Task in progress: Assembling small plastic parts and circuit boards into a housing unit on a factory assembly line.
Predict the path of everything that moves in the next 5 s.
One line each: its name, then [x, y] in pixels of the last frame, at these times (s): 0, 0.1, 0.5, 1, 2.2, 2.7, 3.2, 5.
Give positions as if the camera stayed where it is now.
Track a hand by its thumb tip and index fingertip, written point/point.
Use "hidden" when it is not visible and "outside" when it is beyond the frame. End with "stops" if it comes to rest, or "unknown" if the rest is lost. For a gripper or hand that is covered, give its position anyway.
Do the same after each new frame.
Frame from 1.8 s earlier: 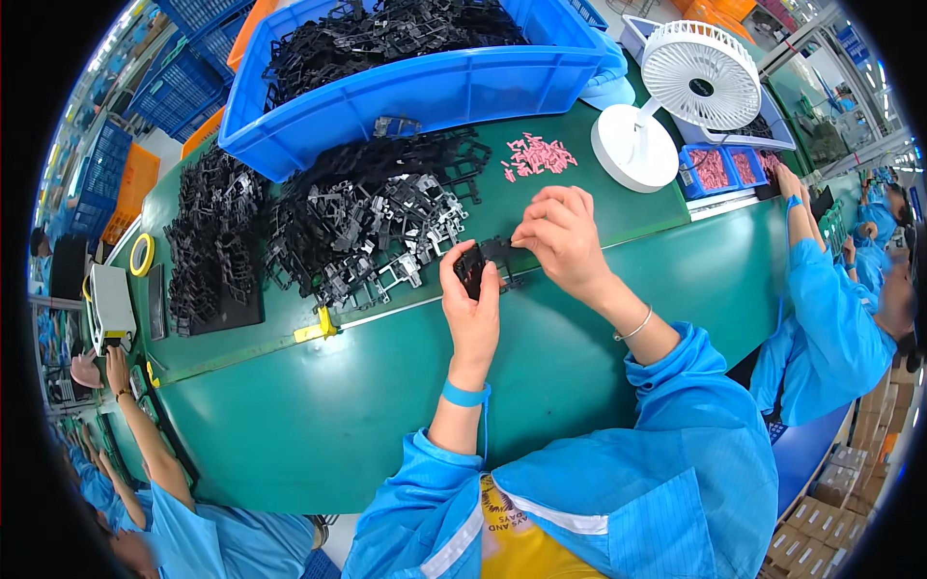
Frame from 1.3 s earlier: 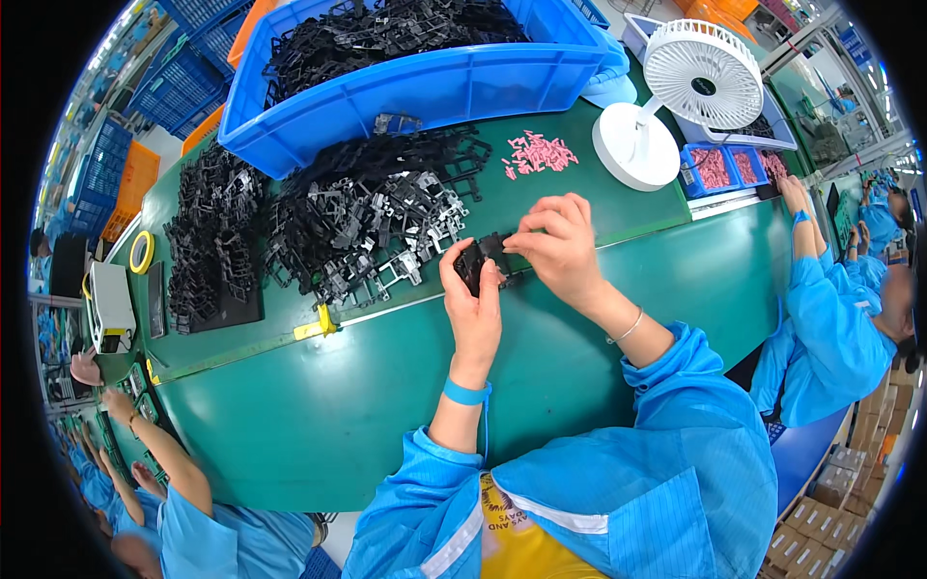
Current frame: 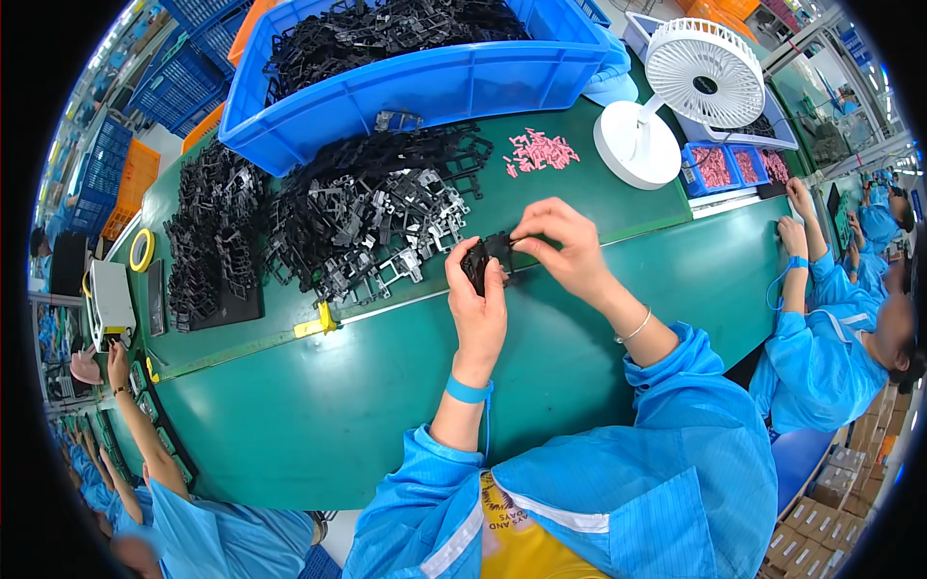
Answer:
stack of black plastic brackets: [485, 261] [485, 260] [490, 265] [465, 262] [468, 255] [468, 256] [470, 254] [471, 270]
left hand: [496, 264]/[476, 242] [495, 263]/[475, 242] [498, 261]/[487, 238] [475, 255]/[459, 233] [475, 255]/[450, 235] [478, 256]/[452, 235] [479, 256]/[454, 235] [491, 257]/[471, 231]
right hand: [522, 243]/[522, 234] [522, 241]/[518, 232] [512, 246]/[504, 237] [489, 196]/[493, 172] [544, 224]/[540, 214] [546, 223]/[547, 222] [543, 229]/[545, 226] [481, 159]/[483, 133]

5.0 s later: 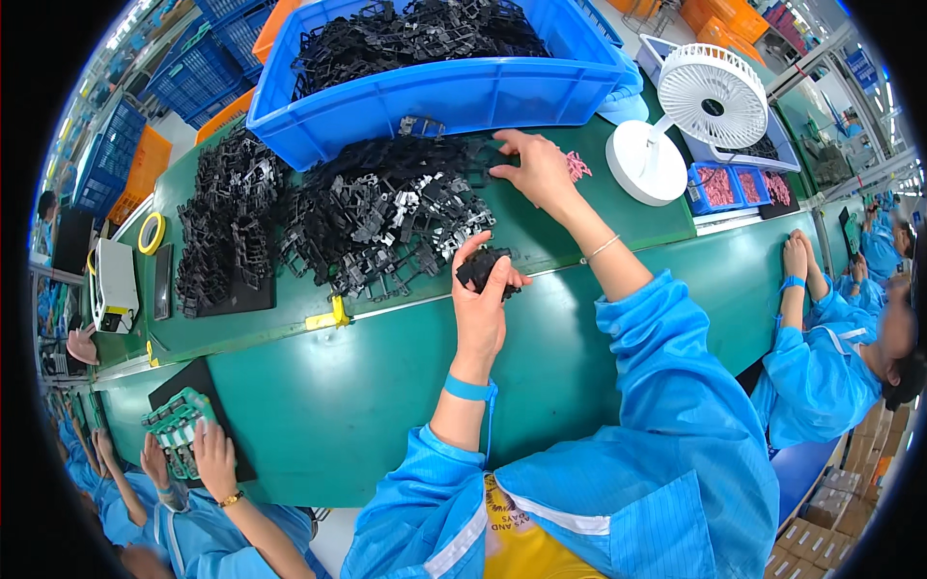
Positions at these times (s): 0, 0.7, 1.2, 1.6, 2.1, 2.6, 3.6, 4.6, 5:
left hand: [505, 261]/[487, 235] [491, 257]/[467, 238] [495, 259]/[471, 241] [500, 260]/[476, 243] [506, 262]/[481, 244] [515, 260]/[494, 238] [488, 255]/[475, 236] stops
right hand: [498, 168]/[500, 144] [534, 241]/[535, 233] [538, 206]/[539, 203] [533, 238]/[533, 235] [528, 243]/[531, 231] [524, 241]/[522, 230] [485, 195]/[483, 184] [529, 291]/[529, 283] [539, 196]/[541, 192]

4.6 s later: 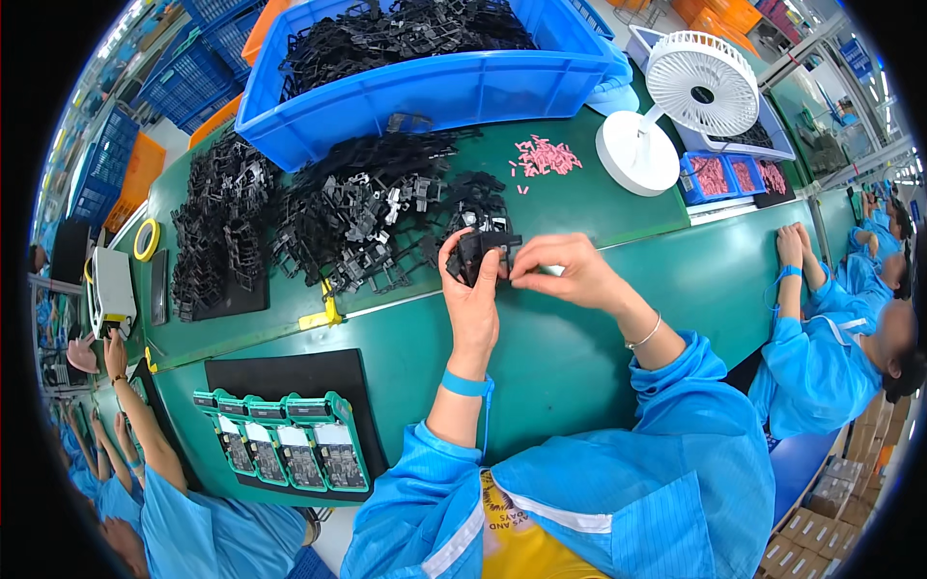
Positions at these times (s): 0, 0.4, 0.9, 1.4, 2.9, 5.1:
stack of black plastic brackets: [482, 253] [480, 255] [477, 256] [482, 255] [356, 429] [386, 432]
left hand: [493, 255]/[465, 232] [493, 253]/[470, 232] [489, 252]/[466, 233] [496, 253]/[471, 233] [373, 436]/[331, 425] [386, 439]/[362, 419]
right hand: [522, 286]/[522, 277] [532, 190]/[533, 186] [543, 193]/[546, 192] [525, 244]/[529, 243] [375, 420]/[371, 404] [484, 417]/[488, 418]

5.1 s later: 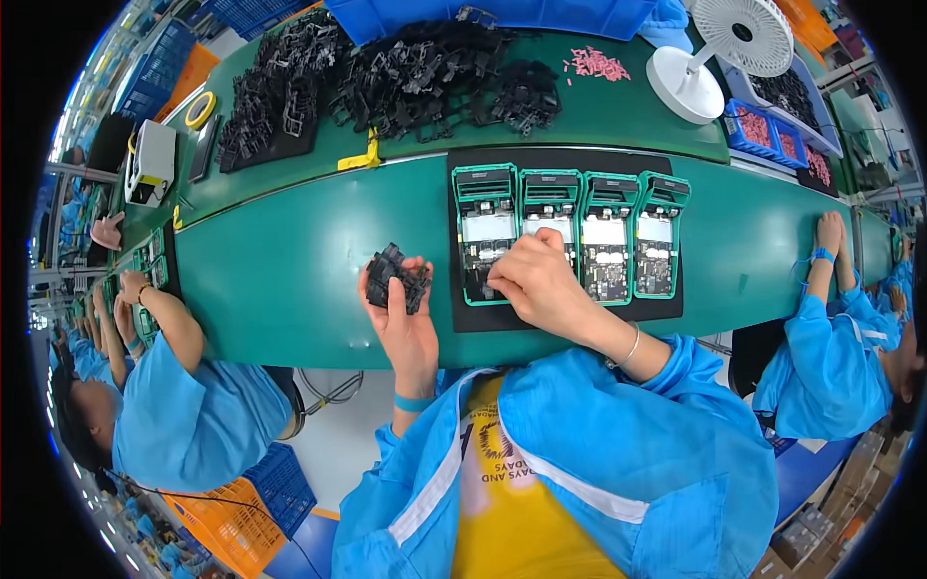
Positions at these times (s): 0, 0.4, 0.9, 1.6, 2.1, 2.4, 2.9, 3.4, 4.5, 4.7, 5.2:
stack of black plastic brackets: [394, 279] [410, 273] [389, 227] [371, 136] [374, 137] [371, 135] [402, 179] [507, 234] [632, 486] [655, 484] [667, 499]
black plastic bracket: hidden hidden [513, 239] [551, 291] [591, 263] [578, 275] [489, 157] hidden hidden hidden hidden
black plastic bracket: hidden hidden hidden hidden hidden hidden hidden [599, 203] [616, 285] stops
black plastic bracket: hidden hidden hidden hidden hidden hidden hidden hidden hidden [536, 105] [545, 71]
left hand: [392, 283]/[374, 263] [420, 278]/[391, 254] [426, 224]/[380, 185] [373, 139]/[367, 128] [377, 142]/[378, 112] [369, 143]/[370, 114] [434, 175]/[415, 144] [536, 235]/[520, 202] [604, 541]/[671, 528] [624, 542]/[696, 525] [620, 568]/[717, 543]
right hand: [497, 284]/[502, 284] [490, 291]/[485, 261] [536, 262]/[534, 245] [552, 298]/[552, 285] [570, 265]/[575, 259] [560, 274]/[565, 268] [561, 206]/[537, 197] [591, 218]/[586, 203] [606, 218]/[609, 206] [539, 128]/[542, 105] [563, 94]/[554, 81]

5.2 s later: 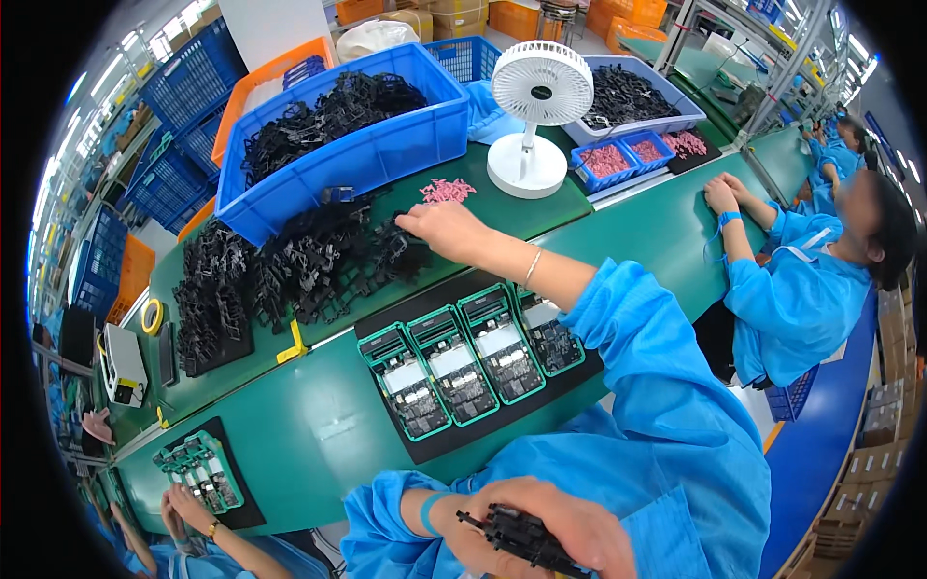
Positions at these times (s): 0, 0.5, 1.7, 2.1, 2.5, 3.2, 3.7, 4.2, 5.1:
stack of black plastic brackets: [521, 537] [378, 433] [380, 410] [527, 325] [403, 417] [311, 515] [330, 471] [406, 409] [379, 418]
black tray of four green housings: [478, 362] [478, 362] [491, 346] [611, 288] [721, 223] stops
black tray of four green housings: [206, 472] [206, 472] [206, 472] [206, 472] [206, 472] [243, 467] [365, 407] [485, 337] [495, 340]
black plastic bracket: [401, 221] [531, 282] [578, 342] hidden hidden hidden hidden hidden hidden
left hand: outside/[593, 560] [393, 445]/[394, 414] [393, 401]/[380, 388] [542, 323]/[533, 309] [418, 413]/[410, 392] [295, 517]/[301, 504] [323, 478]/[314, 456] [407, 412]/[389, 392] [369, 417]/[361, 402]
right hand: [423, 234]/[411, 227] [549, 289]/[537, 278] [590, 347]/[587, 335] [682, 280]/[679, 264] [428, 384]/[415, 366] [306, 441]/[322, 445] [456, 348]/[463, 355] [550, 301]/[546, 294] [457, 382]/[458, 380]

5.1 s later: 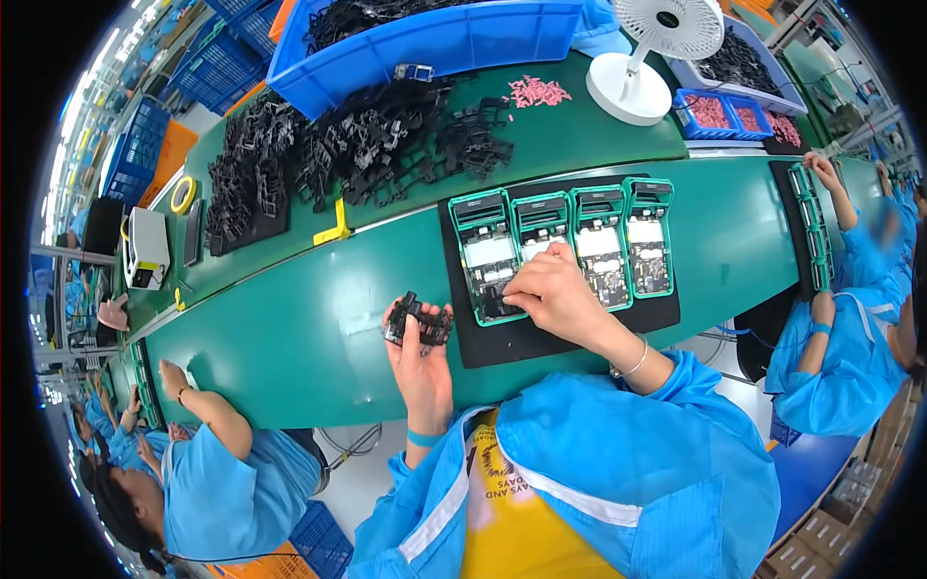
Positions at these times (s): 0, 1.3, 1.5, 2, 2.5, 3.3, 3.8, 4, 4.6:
stack of black plastic brackets: [417, 323] [457, 313] [458, 314] [432, 322] [443, 319] [434, 137] [445, 139] stops
black plastic bracket: hidden hidden hidden [571, 283] [563, 301] [557, 309] stops
black plastic bracket: hidden hidden hidden [498, 114] [498, 114] [498, 114] [498, 114] [498, 114] [510, 97]
left hand: [408, 320]/[401, 301] [481, 332]/[462, 292] [487, 335]/[462, 290] [441, 314]/[434, 289] [451, 311]/[445, 286] [453, 139]/[439, 125] [455, 143]/[450, 125] [465, 148]/[450, 124] [465, 152]/[453, 128]
right hand: [513, 300]/[515, 297] [492, 319]/[484, 298] [499, 322]/[492, 303] [588, 296]/[571, 286] [573, 314]/[559, 300] [581, 305]/[564, 302] [571, 275]/[565, 268] [545, 157]/[536, 146] [533, 109]/[510, 94]

